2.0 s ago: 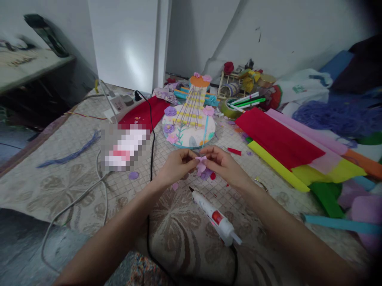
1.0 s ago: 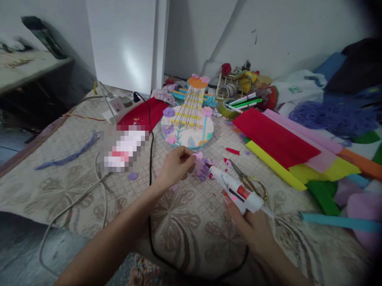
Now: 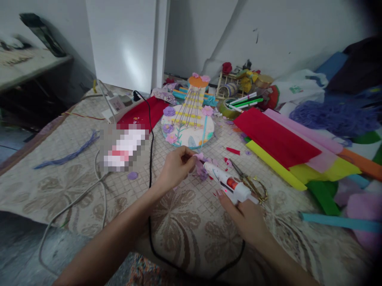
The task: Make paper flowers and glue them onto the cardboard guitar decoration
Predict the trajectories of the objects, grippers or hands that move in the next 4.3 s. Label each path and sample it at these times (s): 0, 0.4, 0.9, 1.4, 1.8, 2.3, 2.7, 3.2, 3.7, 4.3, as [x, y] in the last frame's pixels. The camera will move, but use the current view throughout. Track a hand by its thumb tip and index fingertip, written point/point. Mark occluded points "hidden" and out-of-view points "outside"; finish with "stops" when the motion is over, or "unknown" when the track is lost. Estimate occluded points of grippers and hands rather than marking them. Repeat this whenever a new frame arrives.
white hot glue gun: [228, 184] [209, 210] stops
pink paper flower: [199, 156] [193, 152] [195, 154] [196, 155] [197, 156] [197, 154] [197, 155] [196, 156] [198, 160] [196, 153]
small pink paper petal: hidden hidden hidden hidden [214, 157] [200, 154] hidden hidden hidden hidden
left hand: [197, 158]/[195, 158] [192, 152]/[188, 153] [194, 153]/[190, 154] [195, 155]/[191, 156] [195, 155]/[192, 156] [194, 153]/[191, 155] [196, 154]/[193, 155] [197, 160]/[195, 154] [195, 158]/[193, 159] [194, 153]/[190, 155]
right hand: [222, 192]/[222, 198] [206, 222]/[202, 214] [235, 163]/[232, 163] [220, 161]/[215, 160] [216, 157]/[218, 155] [202, 153]/[204, 154] [201, 154]/[203, 155] [200, 156]/[202, 154] [204, 154]/[203, 150] [204, 236]/[202, 217]

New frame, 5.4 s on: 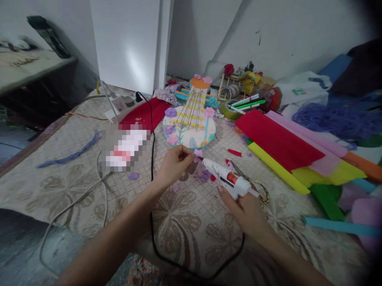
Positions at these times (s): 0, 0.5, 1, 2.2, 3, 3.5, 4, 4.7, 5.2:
white hot glue gun: [228, 178] [231, 182] [209, 209] stops
pink paper flower: [198, 155] [197, 154] [193, 148] [195, 151] [197, 153] [196, 153] [195, 155] [198, 159] [196, 154]
left hand: [196, 156]/[193, 157] [195, 154]/[192, 156] [190, 149]/[187, 151] [193, 152]/[189, 153] [195, 153]/[191, 155] [198, 157]/[193, 152] [197, 158]/[193, 152] [195, 157]/[192, 158] [194, 153]/[189, 155]
right hand: [220, 188]/[219, 187] [222, 191]/[219, 189] [224, 218]/[212, 202] [204, 170]/[203, 171] [202, 153]/[205, 152] [202, 154]/[204, 153] [201, 156]/[204, 154] [207, 154]/[206, 151] [212, 236]/[207, 209]

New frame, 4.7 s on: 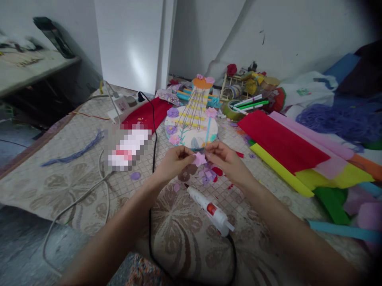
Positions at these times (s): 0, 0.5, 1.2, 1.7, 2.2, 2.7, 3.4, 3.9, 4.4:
white hot glue gun: [210, 209] [210, 209] [233, 181] [230, 179] [230, 181] [213, 208] stops
pink paper flower: [200, 160] [197, 155] [198, 155] [198, 155] [198, 154] [193, 147] [197, 153] stops
small pink paper petal: hidden hidden hidden hidden hidden hidden [213, 153] [201, 153] hidden
left hand: [197, 158]/[194, 158] [195, 154]/[191, 155] [196, 155]/[193, 156] [197, 155]/[194, 156] [196, 154]/[193, 155] [191, 148]/[188, 150] [195, 152]/[192, 154] [195, 152]/[192, 153] [198, 156]/[194, 150]
right hand: [209, 155]/[208, 152] [213, 238]/[208, 210] [224, 193]/[221, 189] [221, 190]/[219, 185] [222, 193]/[220, 189] [229, 198]/[220, 191] [215, 154]/[217, 155] [203, 154]/[205, 155] [204, 156]/[206, 156]

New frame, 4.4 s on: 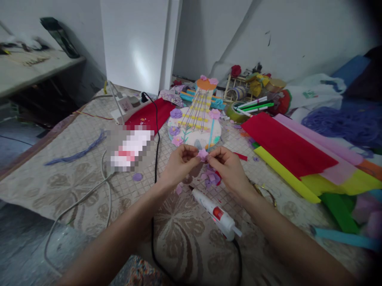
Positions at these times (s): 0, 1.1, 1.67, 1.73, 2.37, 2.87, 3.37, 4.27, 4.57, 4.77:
white hot glue gun: [217, 213] [217, 213] [217, 213] [217, 213] [217, 213] [216, 212] [240, 188] [234, 180] [231, 195] [213, 217]
pink paper flower: [202, 155] [202, 158] [201, 159] [201, 159] [205, 164] [201, 157] [202, 156] [203, 156] [200, 154] [200, 155]
left hand: [202, 159]/[197, 152] [204, 162]/[199, 150] [201, 162]/[198, 152] [202, 162]/[199, 152] [201, 162]/[199, 163] [198, 157]/[194, 160] [199, 157]/[195, 158] [200, 159]/[195, 160] [197, 156]/[193, 157] [197, 156]/[193, 157]
right hand: [208, 158]/[209, 159] [208, 161]/[211, 162] [206, 163]/[208, 154] [206, 164]/[207, 155] [213, 158]/[210, 154] [214, 234]/[211, 217] [228, 196]/[230, 199] [224, 188]/[224, 194] [220, 204]/[218, 204] [223, 235]/[215, 215]

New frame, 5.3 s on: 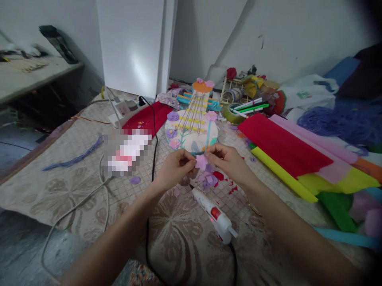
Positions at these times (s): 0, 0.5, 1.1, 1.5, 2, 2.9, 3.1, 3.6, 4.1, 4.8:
pink paper flower: [201, 162] [194, 152] [195, 153] [195, 153] [197, 155] [198, 154] [197, 154] [195, 157] [198, 158] [194, 153]
left hand: [197, 163]/[193, 163] [191, 156]/[187, 157] [191, 156]/[187, 156] [192, 156]/[188, 156] [193, 157]/[190, 158] [195, 159]/[192, 156] [196, 160]/[191, 151] [196, 162]/[192, 152] [197, 160]/[195, 155] [191, 156]/[188, 156]
right hand: [205, 155]/[205, 157] [254, 141]/[255, 149] [220, 176]/[216, 177] [209, 174]/[204, 173] [211, 158]/[213, 158] [202, 156]/[206, 156] [202, 157]/[205, 158] [201, 160]/[203, 160] [203, 164]/[205, 156] [233, 223]/[219, 199]

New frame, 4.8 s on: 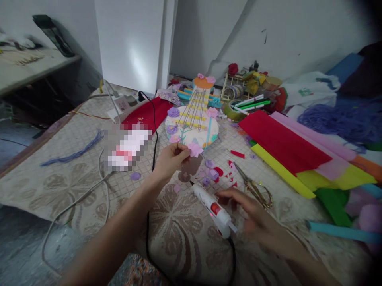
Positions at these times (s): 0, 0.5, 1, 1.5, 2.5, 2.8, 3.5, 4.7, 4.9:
white hot glue gun: [214, 209] [235, 192] [229, 179] [229, 179] [210, 209] stops
right hand: [234, 217]/[219, 195] [223, 204]/[223, 207] [220, 188]/[223, 194] [220, 188]/[221, 194] [223, 195]/[211, 188] [227, 176]/[220, 174] [217, 171]/[215, 172] [204, 154]/[206, 155] [202, 154]/[204, 154]

